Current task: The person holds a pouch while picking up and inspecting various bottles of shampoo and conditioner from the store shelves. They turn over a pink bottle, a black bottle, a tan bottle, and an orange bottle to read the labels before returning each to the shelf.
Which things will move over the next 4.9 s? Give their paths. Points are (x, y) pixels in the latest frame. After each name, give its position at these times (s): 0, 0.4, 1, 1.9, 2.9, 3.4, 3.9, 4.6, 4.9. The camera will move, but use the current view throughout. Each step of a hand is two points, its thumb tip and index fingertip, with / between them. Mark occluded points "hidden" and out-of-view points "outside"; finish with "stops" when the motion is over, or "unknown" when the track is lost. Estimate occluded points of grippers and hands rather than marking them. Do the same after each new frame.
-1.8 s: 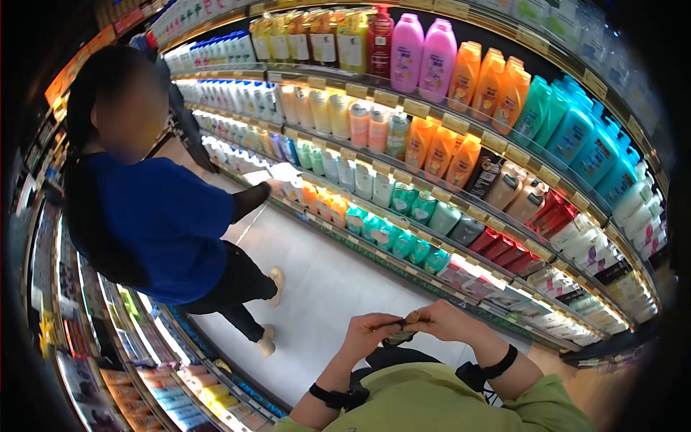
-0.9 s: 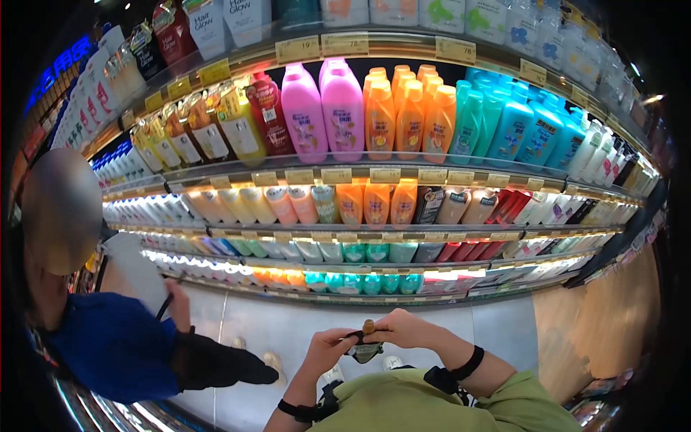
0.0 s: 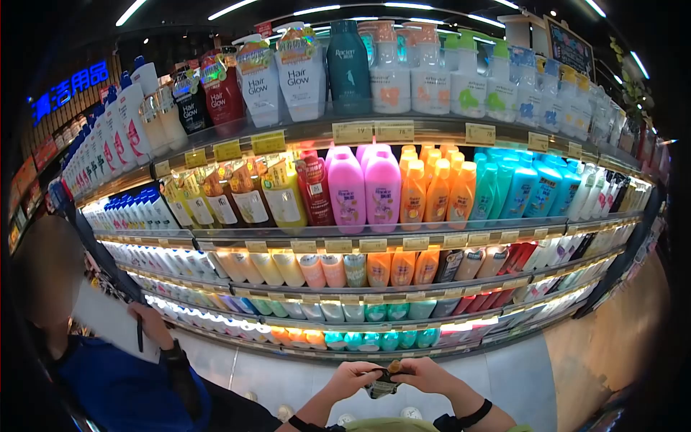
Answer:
dark spouted pouch with gold cap: (382, 384) (393, 389) (362, 398) (307, 404) (309, 403) (288, 385) (291, 387) (317, 386) (349, 392)
left hand: (378, 374)/(383, 370) (392, 379)/(396, 370) (359, 388)/(362, 381) (302, 392)/(305, 386) (307, 398)/(311, 388) (278, 376)/(283, 374) (278, 374)/(283, 372) (304, 372)/(309, 370) (329, 377)/(333, 373)
right hand: (393, 379)/(393, 373) (403, 380)/(400, 372) (371, 392)/(369, 384) (316, 399)/(320, 392) (317, 402)/(326, 397) (371, 359)/(405, 332) (385, 354)/(420, 331) (414, 346)/(427, 330) (476, 281)/(483, 269)

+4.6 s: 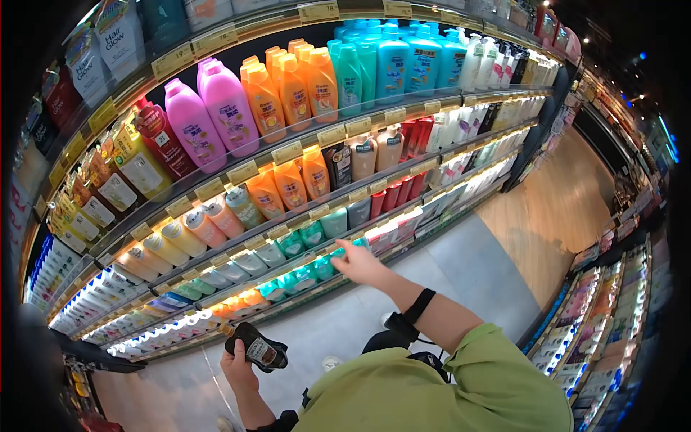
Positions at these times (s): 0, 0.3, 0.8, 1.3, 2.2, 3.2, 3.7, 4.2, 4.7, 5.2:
dark spouted pouch with gold cap: (258, 349) (290, 341) (345, 339) (361, 324) (466, 223) (464, 251) (466, 255) (467, 257) stops
tan pump bottle: (363, 156) (363, 156) (363, 156) (369, 156) (449, 186) (461, 187) (464, 188) (464, 190) (465, 192) (452, 206)
left hand: (236, 340)/(241, 336) (261, 334)/(264, 327) (321, 342)/(321, 338) (335, 324)/(336, 321) (457, 191)/(436, 179) (462, 231)/(439, 204) (463, 237)/(439, 208) (463, 241)/(439, 209) stops
right hand: (332, 263)/(340, 240) (373, 171)/(377, 156) (353, 144)/(365, 140) (370, 151)/(370, 145) (443, 169)/(428, 166) (478, 141)/(456, 131) (488, 140)/(460, 133) stops

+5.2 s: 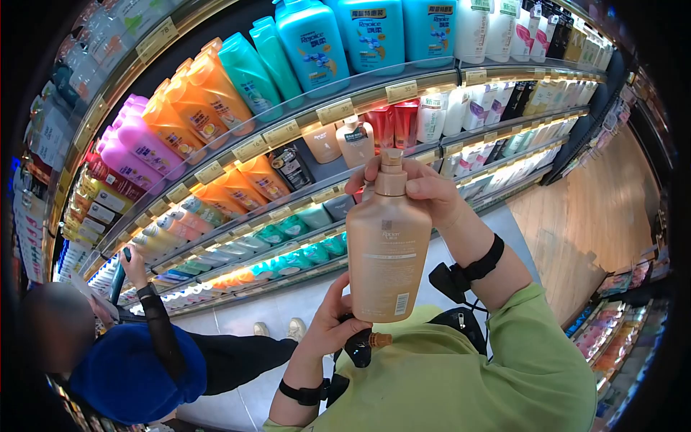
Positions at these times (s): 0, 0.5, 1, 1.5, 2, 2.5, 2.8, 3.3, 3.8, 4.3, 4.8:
dark spouted pouch with gold cap: (361, 347) (360, 347) (360, 349) (342, 342) (319, 332) (305, 335) (305, 330) (313, 315) (333, 314) (335, 320) (312, 315)
tan pump bottle: (388, 251) (386, 251) (385, 251) (355, 260) (325, 168) (321, 156) stops
left hand: (369, 322)/(350, 269) (369, 324)/(349, 269) (370, 324)/(350, 271) (331, 302)/(336, 284) (303, 287)/(316, 276) (284, 288)/(305, 288) (284, 284)/(301, 297) (296, 270)/(306, 286) (318, 269)/(325, 284) (314, 275)/(323, 289) (301, 277)/(311, 290)

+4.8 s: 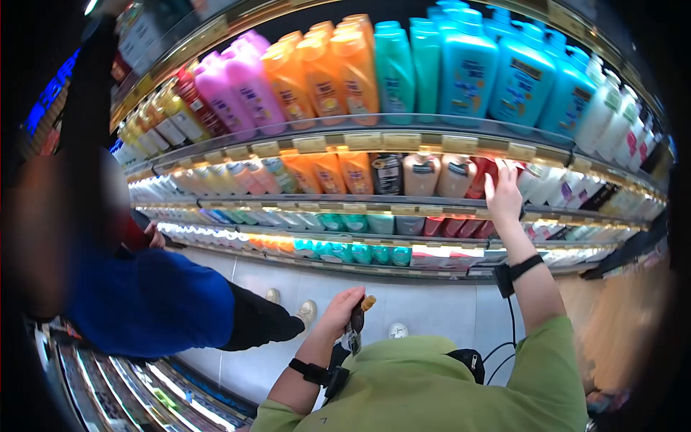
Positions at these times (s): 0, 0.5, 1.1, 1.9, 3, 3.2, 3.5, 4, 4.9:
dark spouted pouch with gold cap: (355, 323) (309, 306) (252, 293) (235, 283) (224, 278) (221, 273) (208, 283) (200, 292) (249, 257)
orange shampoo bottle: (302, 174) (302, 174) (302, 174) (302, 174) (296, 182) (271, 197) (263, 240) (259, 241) (284, 183)
left hand: (361, 284)/(364, 299) (309, 272)/(314, 284) (257, 261)/(258, 274) (241, 254)/(242, 267) (230, 252)/(230, 264) (227, 242)/(236, 258) (216, 250)/(239, 268) (217, 271)/(233, 270) (255, 226)/(269, 226)
right hand: (490, 175)/(499, 159) (361, 204)/(360, 191) (297, 160)/(321, 157) (298, 165)/(315, 170) (272, 184)/(291, 171) (247, 200)/(262, 178) (230, 209)/(250, 178) (241, 198)/(230, 176) (261, 188)/(277, 172)

